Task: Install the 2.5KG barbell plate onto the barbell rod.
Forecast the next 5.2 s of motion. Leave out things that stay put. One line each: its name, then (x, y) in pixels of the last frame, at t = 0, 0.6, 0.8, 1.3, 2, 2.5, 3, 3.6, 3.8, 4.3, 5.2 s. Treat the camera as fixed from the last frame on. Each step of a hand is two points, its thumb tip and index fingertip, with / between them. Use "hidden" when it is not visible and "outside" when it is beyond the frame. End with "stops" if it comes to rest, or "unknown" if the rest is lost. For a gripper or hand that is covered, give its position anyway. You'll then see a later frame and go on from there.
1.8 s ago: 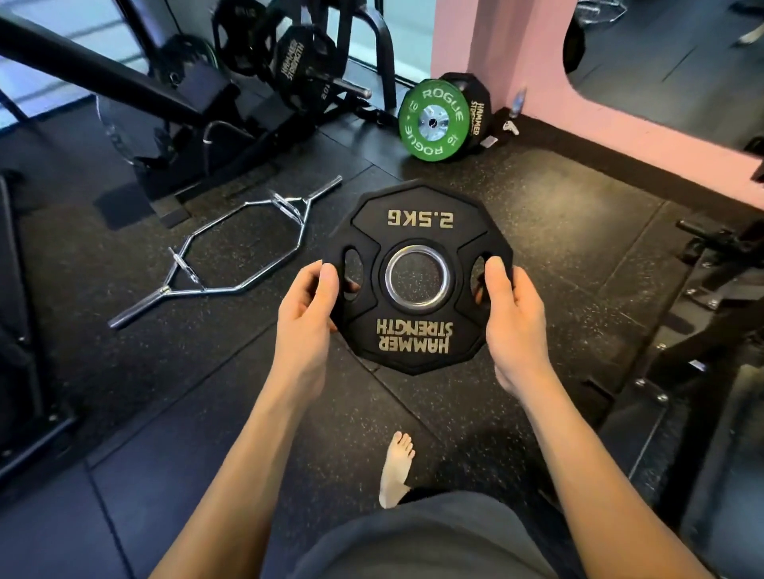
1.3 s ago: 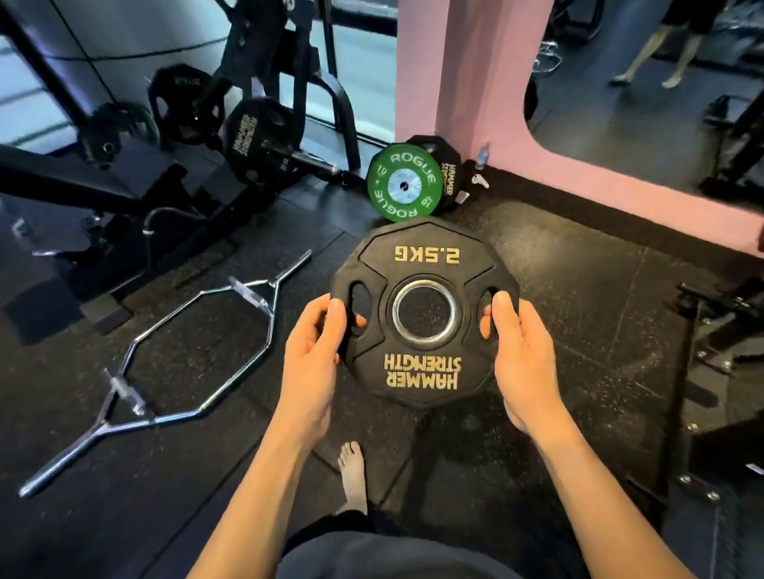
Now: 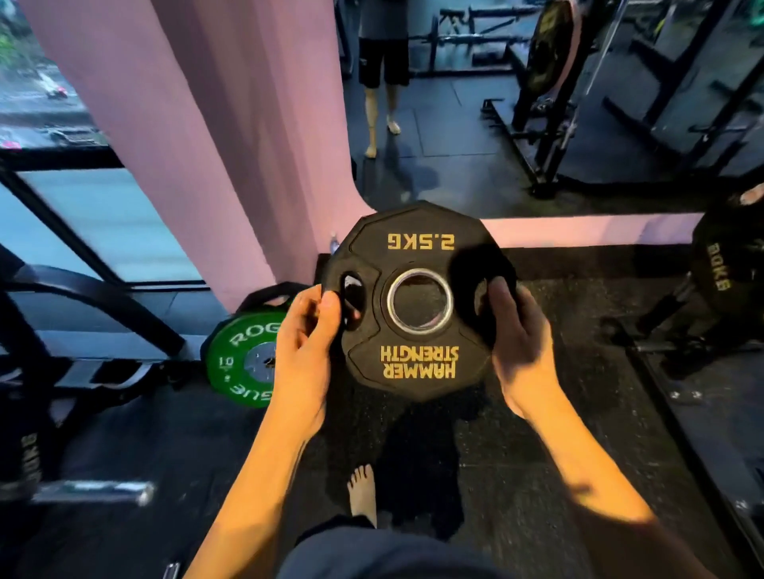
black 2.5KG weight plate: (419, 301) (496, 118) (560, 69) outside outside outside outside outside outside outside hidden
left hand: (339, 302)/(353, 305) (451, 110)/(457, 119) (521, 54)/(525, 71) outside outside outside outside outside outside outside (595, 246)/(590, 243)
right hand: (497, 285)/(479, 306) (557, 128)/(542, 147) (627, 83)/(609, 99) outside outside unknown

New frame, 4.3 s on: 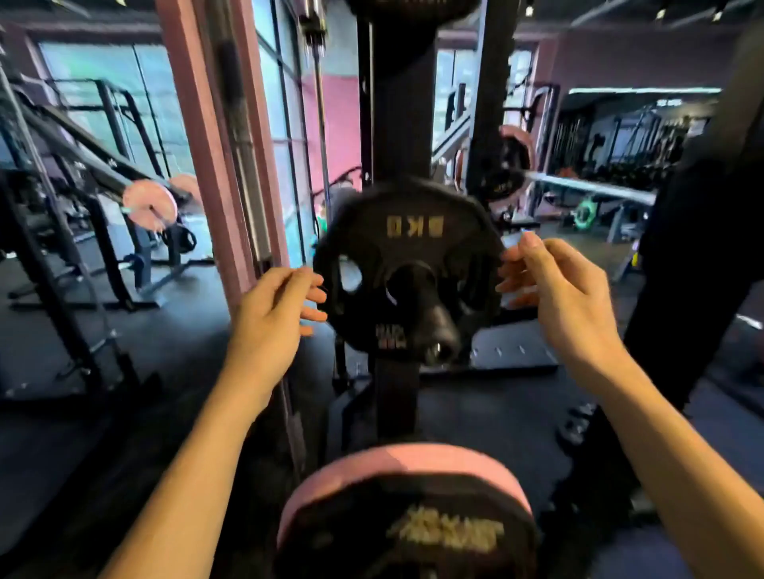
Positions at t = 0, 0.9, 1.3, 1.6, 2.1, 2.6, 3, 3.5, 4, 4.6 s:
left hand: (300, 271)/(318, 283) outside outside outside outside outside outside outside outside outside
right hand: (524, 235)/(503, 261) outside unknown

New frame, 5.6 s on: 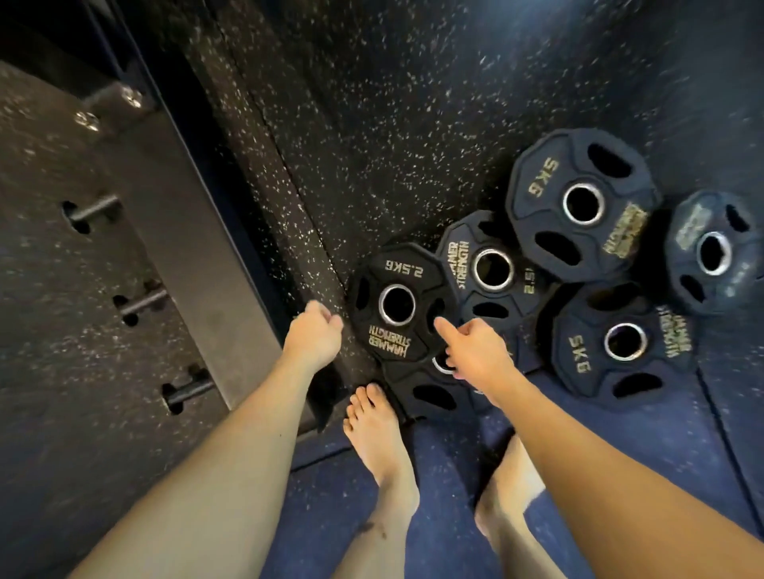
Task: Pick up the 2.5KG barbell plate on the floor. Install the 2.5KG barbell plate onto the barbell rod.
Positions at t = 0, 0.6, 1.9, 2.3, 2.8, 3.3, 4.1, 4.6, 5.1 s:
left hand: (335, 313)/(329, 319) (360, 308)/(346, 308) unknown
right hand: (437, 316)/(452, 341) (455, 319)/(469, 326) unknown

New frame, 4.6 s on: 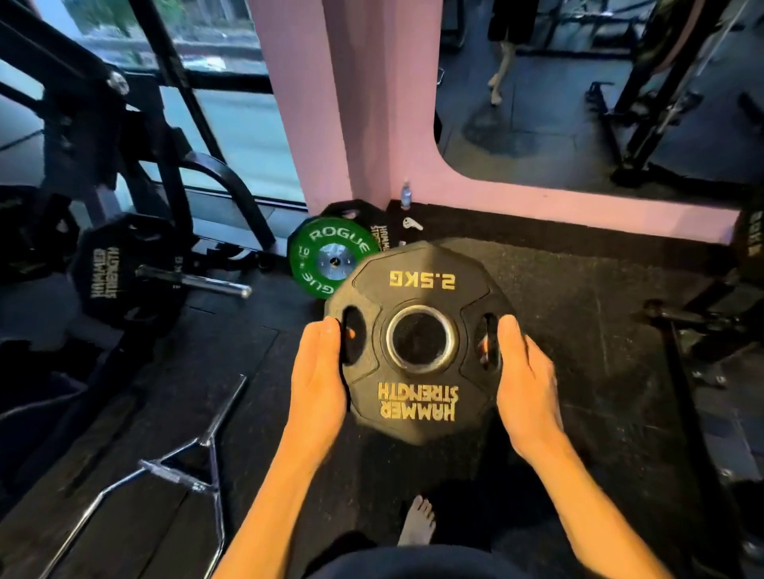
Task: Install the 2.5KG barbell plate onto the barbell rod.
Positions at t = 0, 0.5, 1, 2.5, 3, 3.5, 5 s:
black 2.5KG weight plate: (420, 340) (410, 162) (456, 79) outside outside outside outside
left hand: (333, 319)/(349, 345) (362, 140)/(368, 154) (420, 70)/(429, 75) outside outside outside outside
right hand: (505, 318)/(470, 329) (463, 145)/(445, 167) (498, 70)/(481, 95) outside outside unknown

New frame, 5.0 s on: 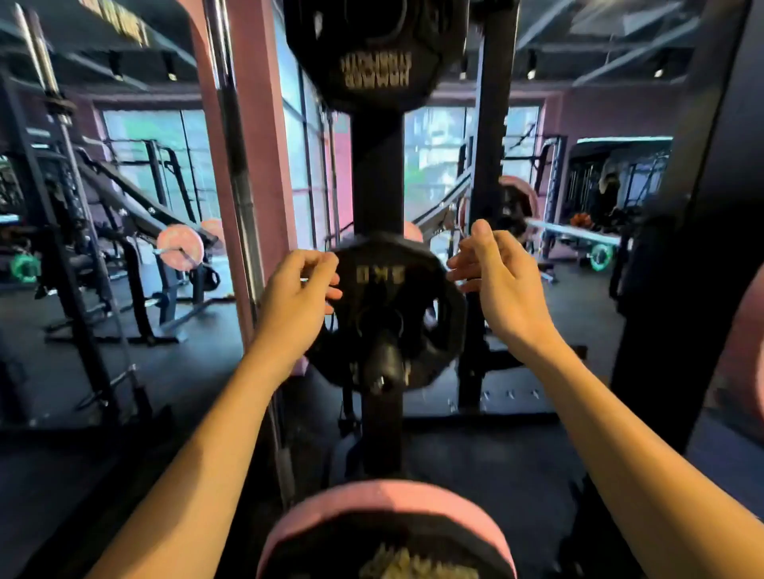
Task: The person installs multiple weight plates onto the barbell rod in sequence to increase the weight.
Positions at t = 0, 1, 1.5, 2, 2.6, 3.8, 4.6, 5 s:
left hand: (328, 256)/(336, 262) outside outside unknown
right hand: (478, 222)/(459, 252) outside unknown

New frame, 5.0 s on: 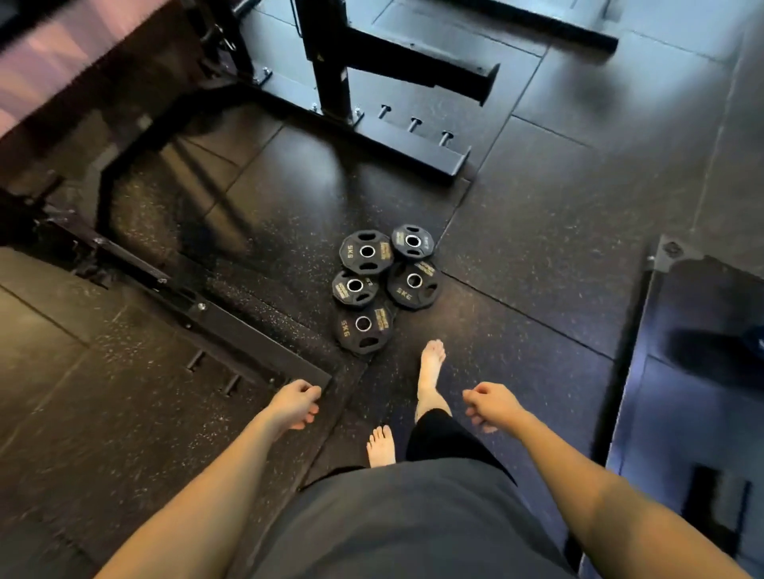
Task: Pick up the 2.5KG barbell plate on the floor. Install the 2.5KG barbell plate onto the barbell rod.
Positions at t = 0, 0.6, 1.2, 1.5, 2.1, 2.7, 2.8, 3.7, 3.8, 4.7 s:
black 2.5KG weight plate: (355, 286) (355, 286) (355, 286) (357, 284) (353, 236) (318, 59) (302, 45) outside outside hidden
left hand: (316, 391)/(317, 401) (322, 288)/(324, 298) (343, 273)/(336, 279) (346, 275)/(344, 279) (331, 235)/(332, 239) (252, 49)/(274, 76) (228, 41)/(262, 73) unknown
right hand: (467, 396)/(471, 407) (399, 274)/(400, 280) (364, 299)/(365, 305) (368, 297)/(369, 299) (378, 235)/(377, 237) (361, 38)/(358, 55) (343, 12)/(344, 33) outside outside unknown

